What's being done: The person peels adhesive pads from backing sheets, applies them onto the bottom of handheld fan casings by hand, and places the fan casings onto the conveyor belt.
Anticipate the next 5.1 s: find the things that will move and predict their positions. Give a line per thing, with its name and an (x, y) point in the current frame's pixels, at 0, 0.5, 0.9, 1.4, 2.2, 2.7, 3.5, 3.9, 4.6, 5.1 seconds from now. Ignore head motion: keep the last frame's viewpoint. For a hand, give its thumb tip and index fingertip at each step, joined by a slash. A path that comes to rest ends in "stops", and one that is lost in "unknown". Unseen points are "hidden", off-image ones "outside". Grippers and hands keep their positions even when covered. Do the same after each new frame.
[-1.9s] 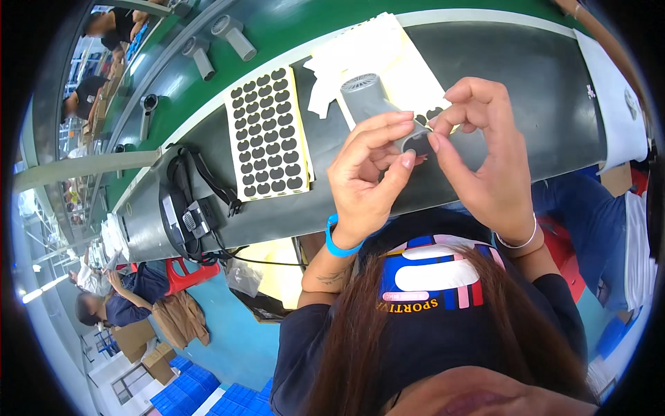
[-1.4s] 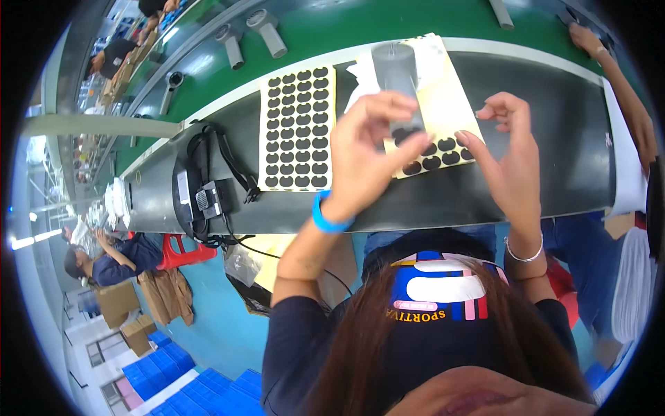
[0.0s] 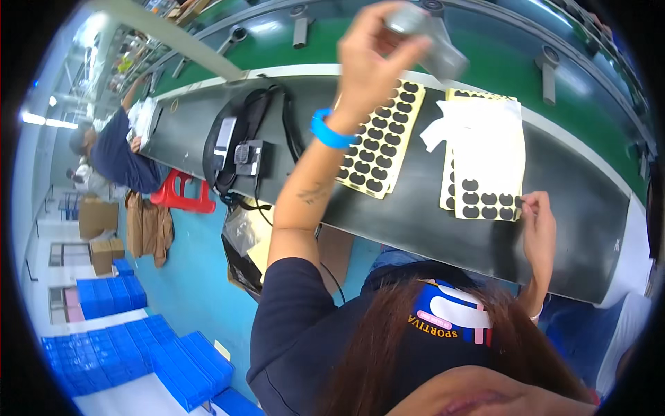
gray fan casing: (431, 44) (500, 162) (480, 162) (501, 175) (519, 183) (523, 186) (526, 189) (525, 186) (521, 38) (489, 57)
black adhesive pad: (519, 202) (514, 204) (508, 206) (498, 210) (505, 209) (505, 210) (502, 216) (491, 206) (490, 71) hidden
left hand: (424, 47)/(407, 14) (504, 182)/(508, 140) (481, 189)/(473, 158) (481, 212)/(491, 166) (490, 216)/(504, 185) (490, 216)/(504, 188) (486, 215)/(503, 192) (480, 210)/(496, 186) (496, 83)/(498, 68) (443, 38)/(441, 20)
right hand: (526, 205)/(528, 204) (552, 200)/(554, 198) (530, 217)/(536, 215) (510, 211)/(537, 190) (516, 213)/(538, 195) (517, 215)/(537, 198) (520, 219)/(541, 202) (520, 208)/(543, 193) (528, 180)/(535, 173) (523, 187)/(527, 181)

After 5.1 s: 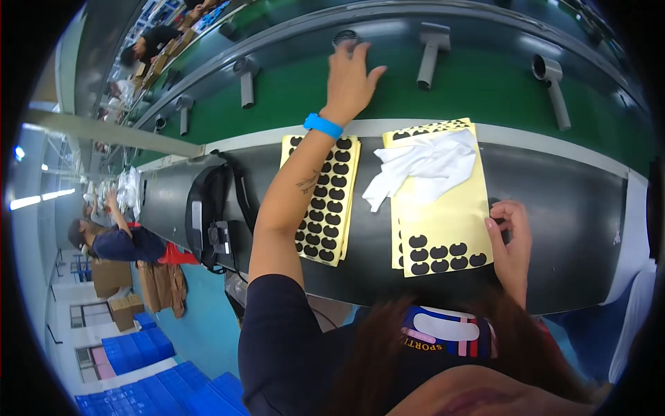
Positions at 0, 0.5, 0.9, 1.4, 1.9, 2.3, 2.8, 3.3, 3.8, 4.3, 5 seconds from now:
gray fan casing: (346, 45) (328, 87) (411, 213) (412, 231) (440, 249) stops
black adhesive pad: (418, 241) (418, 241) (418, 241) (420, 240) (458, 295) stops
left hand: (377, 66)/(369, 45) (339, 84)/(313, 71) (428, 218)/(408, 184) (420, 238)/(418, 202) (442, 273)/(455, 237) (444, 275)/(462, 248) stops
right hand: (492, 222)/(495, 213) (492, 216)/(495, 208) (435, 238)/(439, 231) (434, 237)/(438, 233) (475, 282)/(506, 256) (474, 278)/(498, 257) (474, 280)/(496, 261) (475, 282)/(497, 262) (476, 282)/(498, 263) (475, 281)/(496, 265) (474, 285)/(492, 268)

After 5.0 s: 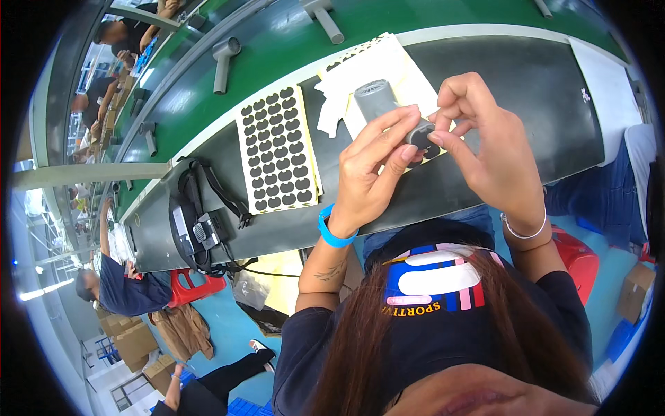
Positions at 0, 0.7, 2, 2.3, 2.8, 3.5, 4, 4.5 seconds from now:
gray fan casing: (387, 108) (381, 110) (199, 78) stops
gray fan casing: (324, 19) (324, 19) (254, 39) (325, 65) (376, 106) (380, 113) (390, 112) (392, 109)
black adhesive pad: hidden hidden (423, 142) (423, 142) (435, 128) (415, 138) stops
left hand: (413, 146)/(418, 116) (415, 147)/(416, 121) (253, 45)/(234, 37) (325, 75)/(293, 48) (392, 127)/(368, 94) (406, 151)/(381, 124) (421, 162)/(408, 118) (422, 157)/(412, 117)
right hand: (442, 134)/(444, 103) (442, 131)/(450, 88) (434, 101)/(433, 87) (435, 139)/(434, 131) (441, 129)/(442, 125) (435, 136)/(443, 98) (433, 139)/(441, 109) (434, 139)/(443, 109)

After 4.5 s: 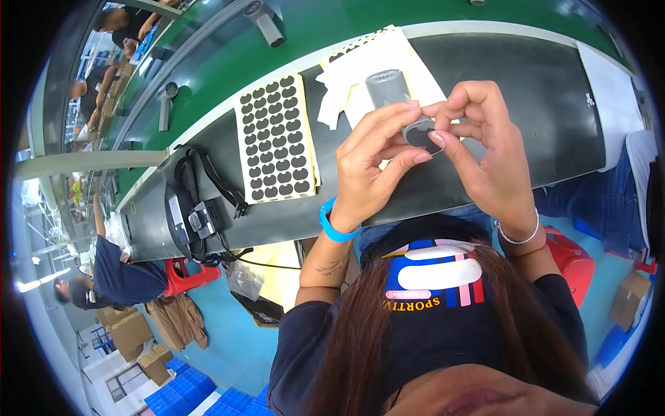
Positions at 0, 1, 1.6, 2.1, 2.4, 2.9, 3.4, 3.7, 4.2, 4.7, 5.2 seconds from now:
gray fan casing: (397, 101) (399, 101) (400, 101) (401, 100) (399, 100) (392, 101) (399, 92) (394, 86) (401, 43) outside hidden
gray fan casing: outside outside outside outside outside outside outside outside outside outside (332, 26)
black adhesive pad: (419, 136) (424, 137) (426, 139) (430, 138) (431, 138) (425, 138) (413, 117) (404, 104) (416, 89) hidden hidden
left hand: (425, 152)/(416, 110) (427, 155)/(422, 112) (424, 146)/(424, 115) (424, 141)/(430, 117) (417, 139)/(425, 116) (413, 137)/(420, 117) (415, 138)/(406, 100) (414, 122)/(398, 85) (436, 103)/(419, 68) (359, 19)/(354, 9) (315, 21)/outside
right hand: (438, 134)/(449, 103) (445, 131)/(453, 101) (445, 134)/(452, 103) (450, 135)/(451, 105) (449, 135)/(455, 107) (456, 117)/(467, 81) (432, 125)/(403, 82) (430, 117)/(404, 73) (435, 49)/(405, 55) outside (434, 124)/(431, 111)

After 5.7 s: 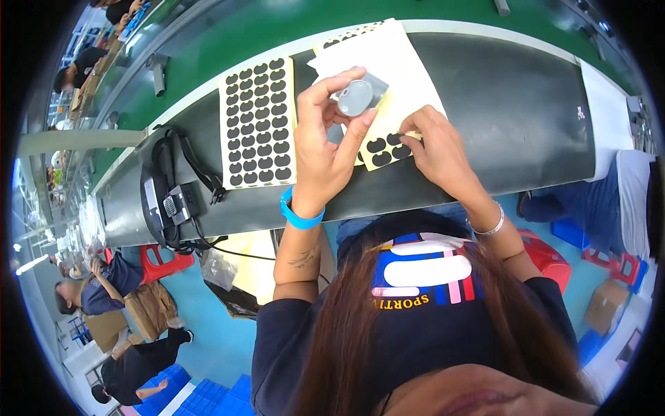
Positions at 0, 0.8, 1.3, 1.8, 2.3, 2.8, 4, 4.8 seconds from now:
gray fan casing: (361, 95) (382, 100) (399, 100) (400, 94) (403, 93) (407, 95) (422, 98) (382, 87)
black adhesive pad: (395, 138) (424, 129) (432, 137) (432, 133) (432, 132) (434, 134) (439, 138) (374, 132)
left hand: (372, 111)/(344, 76) (389, 126)/(381, 93) (413, 145)/(417, 109) (420, 146)/(421, 109) (418, 142)/(422, 110) (419, 144)/(422, 110) (422, 143)/(427, 119) (394, 137)/(385, 108)
right hand: (409, 137)/(411, 129) (431, 128)/(433, 121) (451, 136)/(475, 96) (454, 134)/(470, 95) (451, 133)/(466, 94) (453, 131)/(469, 94) (459, 134)/(473, 95) (393, 129)/(369, 96)

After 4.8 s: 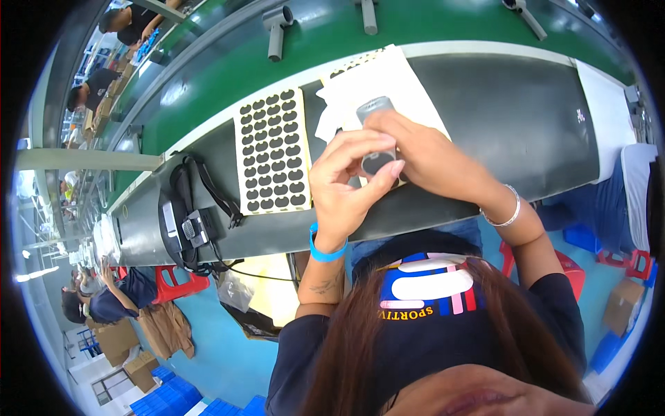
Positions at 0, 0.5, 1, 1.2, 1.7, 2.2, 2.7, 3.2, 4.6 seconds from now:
gray fan casing: (378, 130) (406, 12) hidden hidden hidden outside stops
gray fan casing: (368, 16) (368, 16) (368, 16) (368, 16) (368, 16) (368, 16) (293, 26) (400, 127) (406, 137)
black adhesive pad: hidden (442, 163) (442, 163) (442, 163) (437, 166) (473, 145) (468, 141) (455, 161) (440, 171)
left hand: (396, 167)/(387, 141) (360, 134)/(358, 111) (366, 138)/(368, 125) (404, 160)/(405, 138) (409, 168)/(406, 138) (322, 66)/(303, 51) (271, 29)/(261, 20) (401, 153)/(395, 118) (430, 184)/(428, 145)
right hand: (396, 157)/(372, 129) (429, 39)/(402, 21) (447, 115)/(442, 106) (454, 167)/(454, 153) (450, 170)/(452, 163) (474, 154)/(479, 149) (471, 150)/(472, 148) (465, 159)/(483, 134) (454, 171)/(479, 155)

